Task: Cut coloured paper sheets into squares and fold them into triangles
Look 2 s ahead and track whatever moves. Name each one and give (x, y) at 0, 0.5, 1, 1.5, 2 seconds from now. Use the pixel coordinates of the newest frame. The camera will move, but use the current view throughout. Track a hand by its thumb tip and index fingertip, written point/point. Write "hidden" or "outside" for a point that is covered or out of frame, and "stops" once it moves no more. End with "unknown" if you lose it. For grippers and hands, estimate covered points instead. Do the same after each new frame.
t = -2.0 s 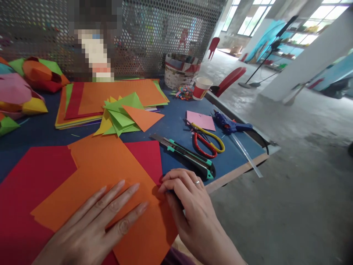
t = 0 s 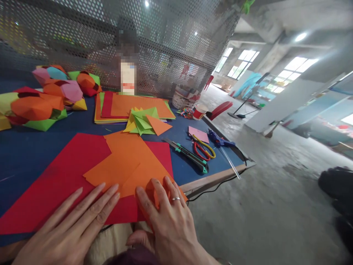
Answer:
small orange paper sheet: (122, 177) (125, 176) (130, 174) (133, 177) (134, 176)
right hand: (122, 242)/(139, 189) (160, 213)/(171, 182) (173, 189)/(168, 176) (168, 194)/(156, 177) (159, 183)/(144, 174)

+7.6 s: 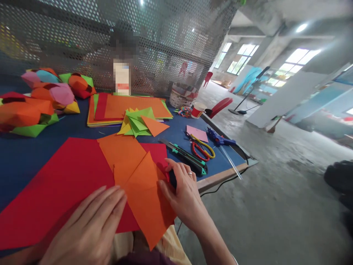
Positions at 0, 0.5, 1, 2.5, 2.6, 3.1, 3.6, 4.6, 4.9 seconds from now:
green and black utility knife: (186, 157) (186, 157) (186, 157) (186, 180) (187, 185) (188, 196) (194, 193) (190, 206) (189, 209)
small orange paper sheet: (137, 177) (138, 175) (136, 175) (141, 174) (142, 174) (139, 178) (145, 180) stops
right hand: (163, 180)/(164, 162) (164, 179)/(163, 163) (164, 179)/(163, 164) (193, 188)/(185, 174) (195, 194)/(186, 179) (200, 204)/(187, 187) (205, 200)/(192, 184) (198, 212)/(182, 191) (195, 216)/(179, 194)

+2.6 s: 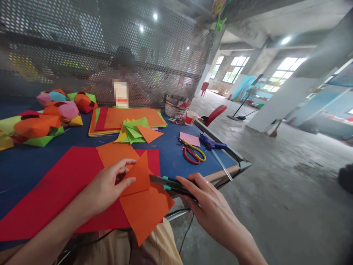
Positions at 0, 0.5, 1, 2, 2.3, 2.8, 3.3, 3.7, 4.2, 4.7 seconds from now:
green and black utility knife: (175, 185) (176, 195) (181, 193) (178, 205) (177, 208) (170, 210) (166, 214) (163, 216) (157, 223) (182, 207)
left hand: (135, 175)/(134, 166) (136, 176)/(136, 165) (143, 175)/(145, 162) (145, 184)/(154, 173) (145, 184)/(154, 173) (146, 185)/(155, 173) (146, 184)/(156, 173) (145, 184)/(155, 172) (145, 184)/(155, 173) (143, 179)/(150, 164)
right hand: (183, 193)/(175, 180) (187, 203)/(176, 187) (192, 199)/(181, 185) (186, 211)/(171, 191) (183, 215)/(168, 194) (179, 220)/(164, 198) (175, 223)/(161, 202) (172, 228)/(159, 205) (167, 234)/(154, 212) (187, 217)/(177, 194)

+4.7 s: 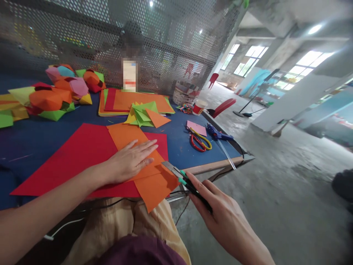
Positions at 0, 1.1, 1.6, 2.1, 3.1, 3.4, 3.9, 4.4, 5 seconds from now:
green and black utility knife: (189, 185) (191, 182) (188, 174) (174, 190) (167, 187) (166, 190) (163, 193) (159, 195) (181, 146)
small orange paper sheet: (145, 161) (145, 159) (146, 158) (145, 158) (143, 161) (143, 162) (143, 162) (142, 161) (133, 161)
left hand: (152, 159)/(158, 147) (153, 151)/(148, 139) (155, 147)/(145, 139) (155, 146)/(145, 139) (148, 163)/(156, 154) (147, 163)/(156, 154) (147, 163)/(156, 153) (148, 163)/(157, 154) (138, 156)/(132, 138)
right hand: (193, 194)/(184, 174) (194, 191)/(187, 171) (191, 184)/(186, 165) (179, 199)/(170, 178) (174, 196)/(163, 179) (173, 199)/(163, 181) (170, 201)/(159, 183) (168, 204)/(155, 186) (185, 151)/(180, 141)

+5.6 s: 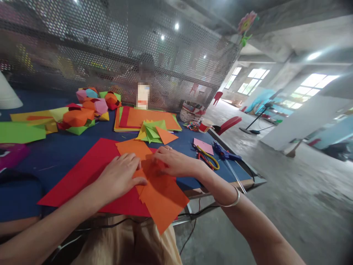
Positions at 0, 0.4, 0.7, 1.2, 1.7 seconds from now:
small orange paper sheet: (145, 177) (144, 175) (107, 162) (24, 134) (24, 134)
long orange paper strip: (155, 183) (155, 183) (155, 183) (150, 179) (145, 165)
folded orange paper triangle: (157, 166) (163, 146) (165, 135) (162, 141) (162, 141)
left hand: (143, 179)/(137, 172) (137, 167)/(132, 167) unknown
right hand: (159, 169)/(152, 166) (162, 142)/(163, 136) (165, 129)/(168, 124) (162, 236)/(151, 188) (160, 200)/(151, 189)

